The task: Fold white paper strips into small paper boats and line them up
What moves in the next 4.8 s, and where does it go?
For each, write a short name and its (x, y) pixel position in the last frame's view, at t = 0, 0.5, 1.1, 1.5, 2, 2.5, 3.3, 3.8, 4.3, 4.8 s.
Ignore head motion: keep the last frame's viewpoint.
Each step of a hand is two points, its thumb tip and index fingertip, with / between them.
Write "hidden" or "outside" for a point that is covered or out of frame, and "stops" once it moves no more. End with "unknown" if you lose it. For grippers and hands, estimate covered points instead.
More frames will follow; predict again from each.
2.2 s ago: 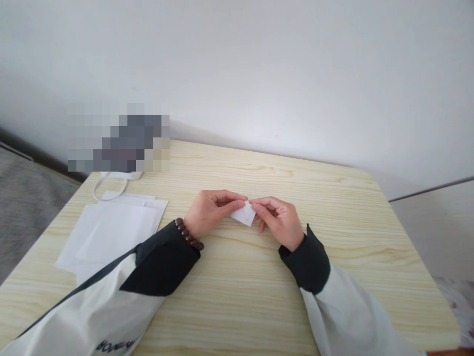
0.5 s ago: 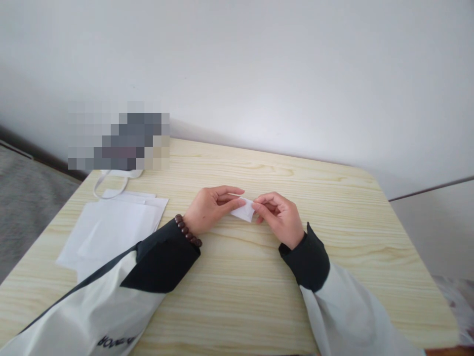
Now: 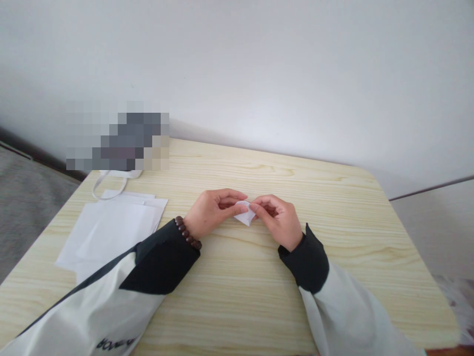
left hand: (250, 209)/(248, 200) (249, 213)/(250, 215) (251, 224)/(251, 216) (254, 222)/(248, 227) (247, 204)/(243, 221) (245, 222)/(249, 205) (244, 214)/(246, 210) (239, 204)/(243, 203) (239, 203)/(238, 204) (240, 201)/(243, 198)

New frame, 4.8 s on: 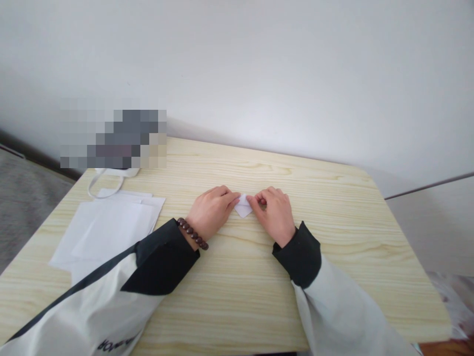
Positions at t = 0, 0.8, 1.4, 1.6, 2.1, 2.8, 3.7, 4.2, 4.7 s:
left hand: (238, 199)/(241, 197) (238, 199)/(239, 196) (241, 201)/(240, 197) (245, 202)/(243, 196) (247, 205)/(246, 207) (245, 202)/(245, 199) (243, 208)/(244, 197) (242, 205)/(245, 200) (241, 208)/(240, 209)
right hand: (248, 197)/(255, 206) (249, 201)/(255, 201) (249, 205)/(252, 200) (250, 204)/(252, 210) (250, 208)/(254, 217) (256, 199)/(258, 212) (254, 201)/(252, 197) (251, 204)/(250, 204) (254, 206)/(250, 208)

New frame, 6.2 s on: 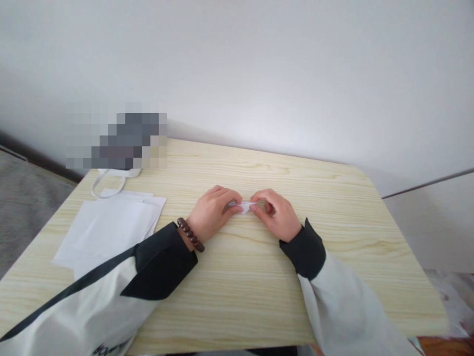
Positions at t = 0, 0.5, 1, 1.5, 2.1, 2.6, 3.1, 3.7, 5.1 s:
left hand: (241, 208)/(241, 206) (242, 204)/(242, 200) (240, 201)/(241, 204) (243, 204)/(244, 208) (246, 211)/(244, 209) (243, 203)/(244, 210) (246, 213)/(243, 213) (242, 204)/(244, 216) (244, 200)/(246, 195)
right hand: (252, 207)/(252, 204) (250, 204)/(250, 205) (254, 202)/(248, 205) (250, 205)/(248, 209) (247, 209)/(246, 213) (252, 205)/(247, 215) (248, 211)/(247, 215) (251, 207)/(246, 217) (243, 208)/(244, 206)

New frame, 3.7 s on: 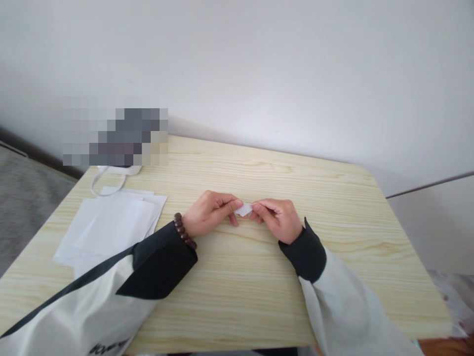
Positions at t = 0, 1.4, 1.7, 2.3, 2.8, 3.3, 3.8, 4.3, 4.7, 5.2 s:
folded white paper: (244, 210) (242, 197) (242, 203) (243, 204) (244, 203) (238, 204) stops
left hand: (244, 204)/(246, 216) (246, 199)/(247, 194) (245, 200)/(248, 193) (245, 201)/(248, 193) (244, 202)/(244, 188) (234, 202)/(237, 198) (240, 202)/(241, 194) (238, 204)/(240, 193) (234, 203)/(241, 197) (233, 202)/(237, 195)
right hand: (253, 206)/(247, 216) (245, 208)/(246, 206) (245, 209)/(246, 209) (246, 210)/(247, 212) (246, 205)/(250, 212) (245, 204)/(247, 211) (245, 205)/(248, 212) (245, 205)/(248, 212) (244, 206)/(245, 211) (244, 205)/(246, 200)

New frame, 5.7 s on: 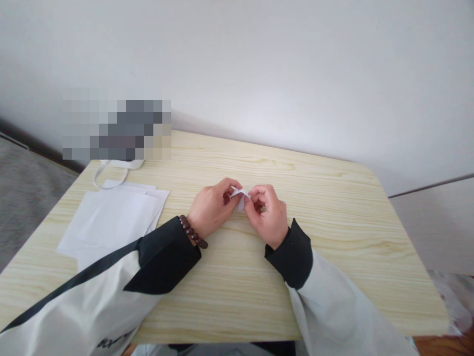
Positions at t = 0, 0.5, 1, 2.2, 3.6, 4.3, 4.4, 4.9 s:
folded white paper: (240, 197) (242, 194) (243, 195) (242, 196) (242, 199) (246, 185) stops
left hand: (239, 195)/(239, 190) (237, 192)/(248, 192) (241, 192)/(242, 190) (248, 204)/(245, 199) (244, 194)/(244, 195) (234, 177)/(230, 180) (236, 182)/(233, 177) (240, 191)/(235, 189)
right hand: (247, 201)/(249, 196) (255, 199)/(248, 196) (258, 199)/(248, 200) (253, 193)/(251, 194) (249, 197)/(247, 200) (266, 185)/(264, 187) (266, 187)/(264, 188) (263, 189)/(261, 189)

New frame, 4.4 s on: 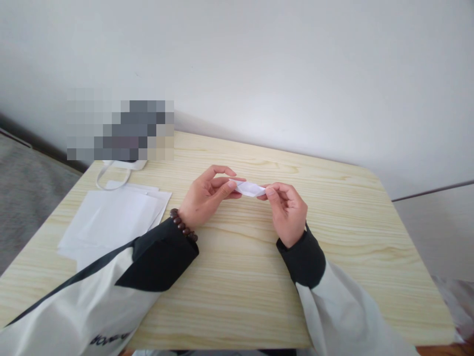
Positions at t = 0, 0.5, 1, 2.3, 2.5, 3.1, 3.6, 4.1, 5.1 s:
folded white paper: (250, 189) (249, 191) (247, 194) (243, 198) (244, 199) (248, 198) (248, 197) (246, 199) (245, 200)
left hand: (239, 184)/(236, 179) (243, 194)/(238, 192) (245, 197)/(239, 195) (231, 201)/(244, 201) (232, 206)/(242, 201) (234, 201)/(237, 199) (244, 198)/(245, 198) (237, 198)/(239, 201) (240, 199)/(237, 206)
right hand: (269, 189)/(267, 191) (266, 192)/(264, 192) (256, 198)/(255, 199) (255, 204)/(242, 202) (259, 208)/(247, 205) (266, 208)/(256, 206) (252, 200)/(249, 201) stops

